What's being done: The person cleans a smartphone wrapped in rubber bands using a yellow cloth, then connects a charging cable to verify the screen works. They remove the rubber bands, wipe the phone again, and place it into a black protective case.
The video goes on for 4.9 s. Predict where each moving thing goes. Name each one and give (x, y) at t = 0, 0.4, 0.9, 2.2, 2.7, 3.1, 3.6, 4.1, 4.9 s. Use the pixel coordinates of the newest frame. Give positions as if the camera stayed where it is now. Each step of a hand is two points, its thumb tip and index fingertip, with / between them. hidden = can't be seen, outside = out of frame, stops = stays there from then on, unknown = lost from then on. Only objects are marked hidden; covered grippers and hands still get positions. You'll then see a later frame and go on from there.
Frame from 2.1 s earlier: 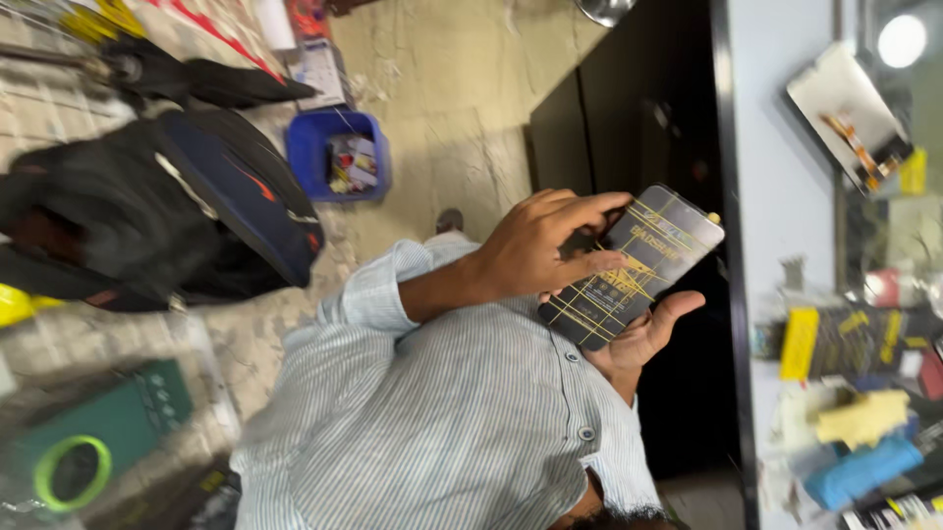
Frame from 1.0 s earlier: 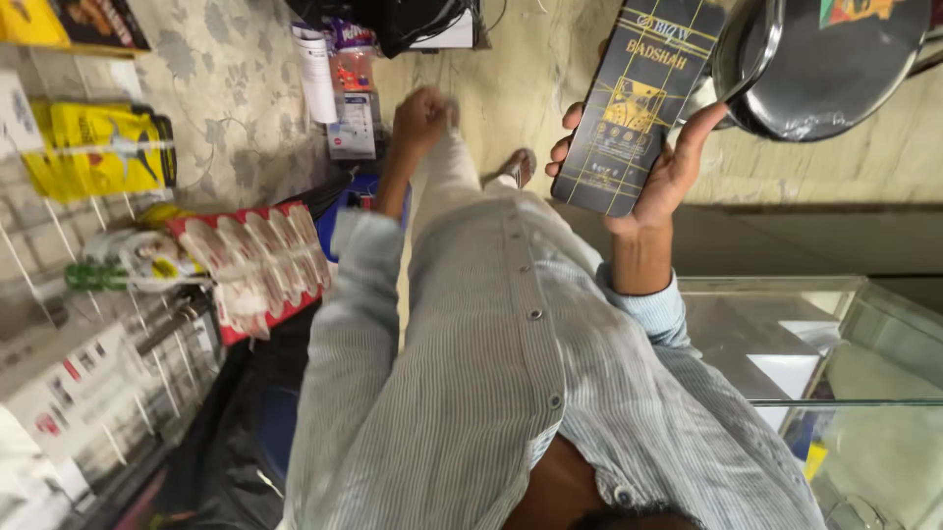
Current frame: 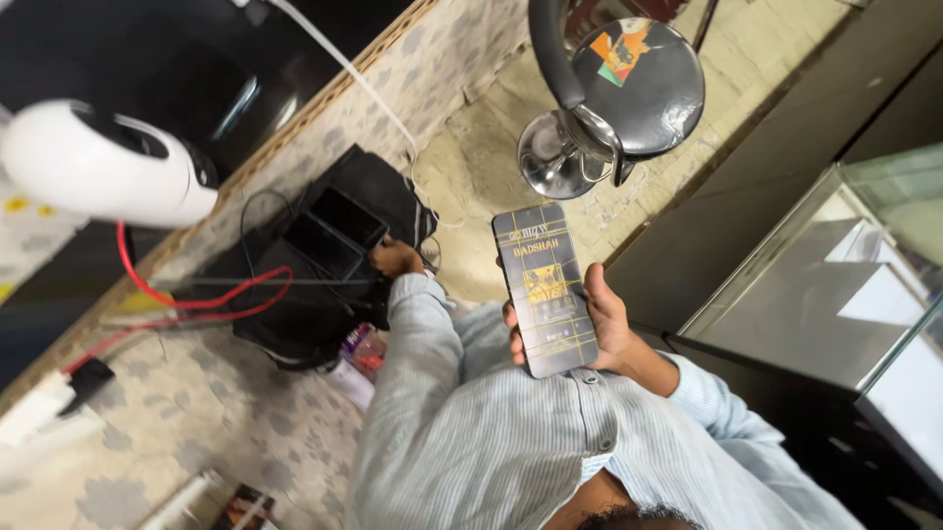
smartphone wrapped in yellow rubber bands: (544, 290) (548, 266) (576, 256) (587, 265) (641, 271) (664, 291) (642, 300) (642, 296) (615, 283)
dark multi-connector charging cable: (346, 281) (368, 235) (399, 224) (469, 341) (480, 303) (521, 281) (523, 274) (514, 288) (467, 280)
left hand: (379, 223)/(376, 238) (382, 191)/(378, 198) (441, 198)/(437, 200) (565, 325)/(569, 294) (571, 310)/(581, 279) (590, 318)/(610, 285) (583, 320)/(607, 287) (582, 323)/(592, 295) (528, 323)/(530, 322)
right hand: (600, 258)/(510, 277) (598, 253)/(521, 249) (625, 250)/(557, 231) (637, 247)/(588, 244) (691, 283)/(638, 249) (699, 310)/(653, 270) (676, 320)/(652, 284) (672, 310)/(644, 279) (657, 337)/(586, 263)

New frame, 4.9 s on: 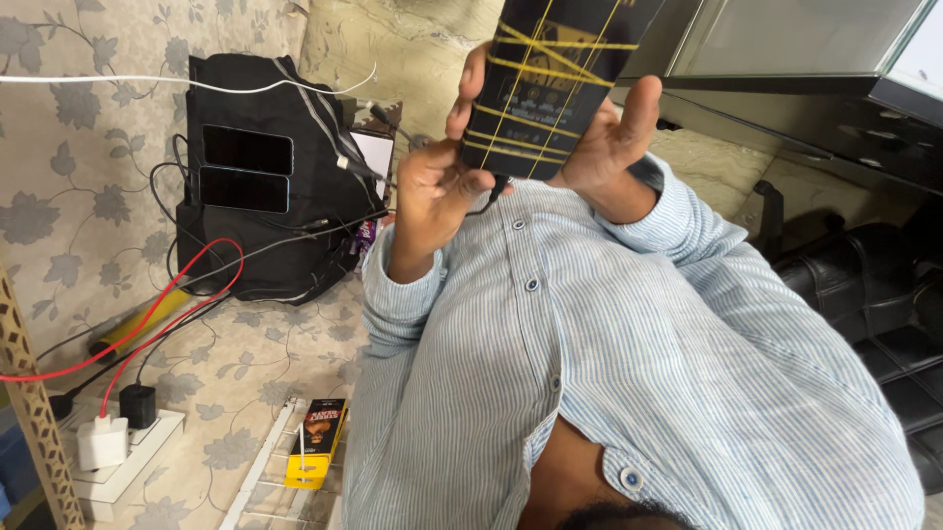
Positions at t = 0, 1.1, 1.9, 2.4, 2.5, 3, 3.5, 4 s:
smartphone wrapped in yellow rubber bands: (557, 56) (565, 72) (554, 80) (562, 56) (567, 57) (591, 55) (584, 38) (565, 11)
dark multi-connector charging cable: (390, 191) (393, 169) (419, 180) (400, 185) (402, 183) (410, 179) (427, 203) (447, 240)
left hand: (487, 184)/(500, 165) (531, 224)/(491, 171) (478, 208)/(441, 170) (528, 193)/(503, 186) (524, 188)/(499, 185) (519, 184)/(508, 175) (512, 175)/(490, 161) (534, 190)/(512, 175)
right hand: (665, 86)/(498, 61) (703, 75)/(530, 57) (693, 96)/(511, 55) (687, 72)/(506, 43) (682, 84)/(508, 41) (692, 105)/(526, 37) (680, 74)/(517, 33) (677, 9)/outside

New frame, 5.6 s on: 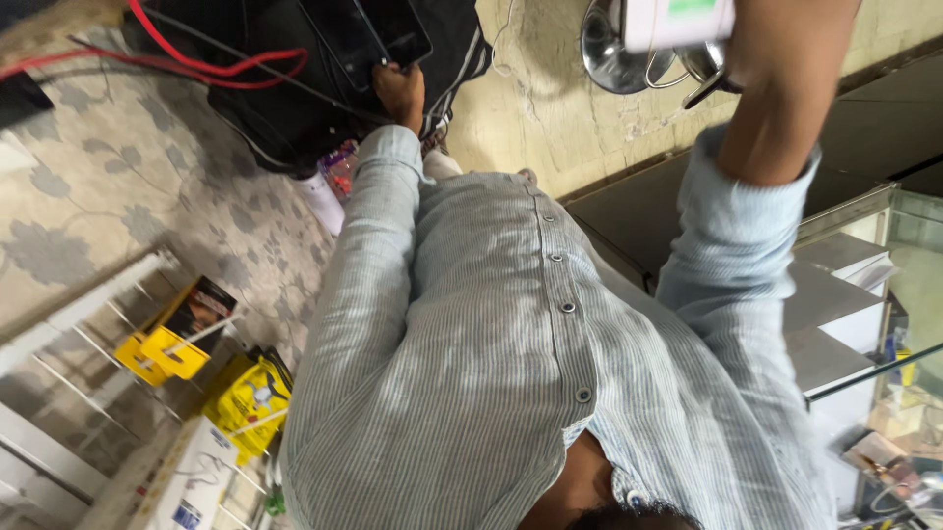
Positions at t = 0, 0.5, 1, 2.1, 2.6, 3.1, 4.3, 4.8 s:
dark multi-connector charging cable: (371, 115) (358, 88) (373, 96) (386, 54) (477, 21) (475, 37) (440, 83) (402, 112)
dark smartphone with blue edge: (398, 26) (398, 26) (398, 26) outside outside (490, 1) (435, 16) (403, 6)
left hand: (413, 38)/(391, 47) (413, 32)/(384, 50) (419, 30)/(393, 49) (423, 21)/(435, 14) (485, 37)/(486, 0) (486, 45)/(491, 12) (418, 19)/(420, 28) outside/(398, 16)

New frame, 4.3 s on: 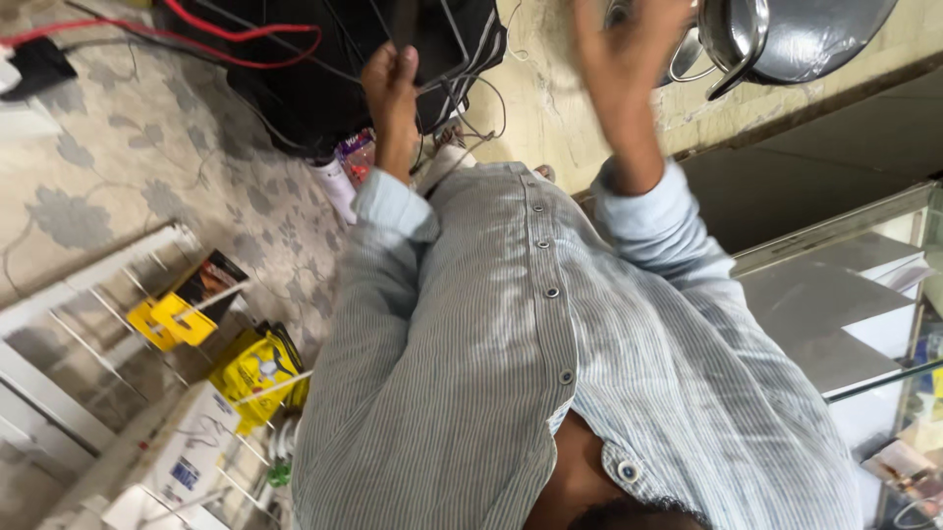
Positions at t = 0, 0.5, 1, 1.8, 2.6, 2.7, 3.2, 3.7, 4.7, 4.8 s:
smartphone wrapped in yellow rubber bands: hidden hidden (666, 28) (894, 302) outside outside outside outside outside outside
dark multi-connector charging cable: (442, 103) (409, 137) (428, 130) (416, 106) hidden hidden hidden (344, 148) stops
dark smartphone with blue edge: (427, 37) (392, 34) (428, 31) outside hidden hidden hidden hidden hidden hidden
left hand: (411, 41)/(415, 48) (393, 20)/(391, 41) (426, 37)/(420, 40) (445, 23)/outside (808, 335)/(843, 303) (826, 306)/(851, 273) (828, 319)/(846, 287) (908, 366)/outside (892, 526)/(912, 392) outside/(911, 403)

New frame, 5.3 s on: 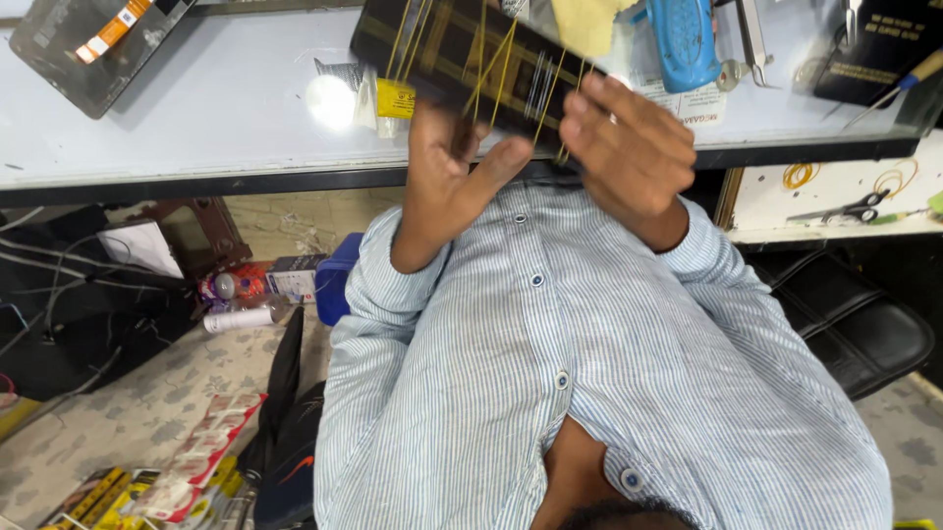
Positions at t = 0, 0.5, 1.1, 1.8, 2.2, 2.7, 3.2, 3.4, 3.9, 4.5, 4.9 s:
smartphone wrapped in yellow rubber bands: (479, 66) outside (558, 44) (864, 219) (918, 167) outside outside outside outside outside hidden
black Oppo smartphone with white sticker: hidden hidden hidden hidden hidden hidden outside (931, 183) (825, 184) (711, 128) (654, 90)
left hand: (525, 144)/(468, 36) (499, 124)/(453, 33) (571, 97)/(581, 11) (883, 181)/outside outside (737, 92)/(757, 91) (915, 44)/outside outside (795, 176)/(805, 145) (630, 164)/(638, 148) (575, 136)/(567, 116)
right hand: (570, 119)/(565, 117) (540, 87)/(537, 57) (585, 143)/(607, 138) (851, 226)/(875, 220) unknown

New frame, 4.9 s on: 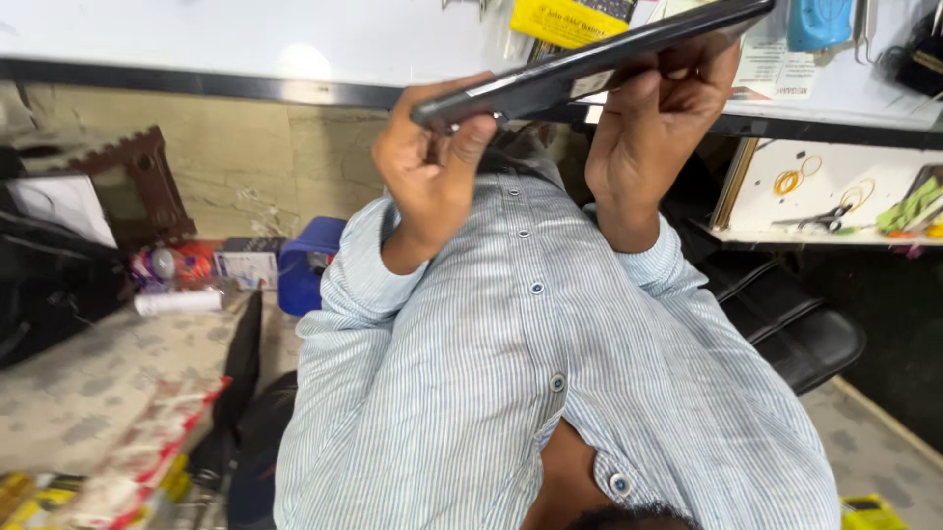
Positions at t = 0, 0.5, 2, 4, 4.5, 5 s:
black Oppo smartphone with white sticker: (589, 66) (589, 59) (535, 81) (462, 83) (428, 65) (504, 16)
left hand: (486, 116)/(478, 87) (515, 146)/(538, 172) (510, 71)/outside (429, 86)/(394, 46) (399, 72)/(342, 18) (457, 16)/(446, 4)
right hand: (647, 79)/(708, 10) (617, 111)/(512, 58) (595, 115)/(502, 110) unknown

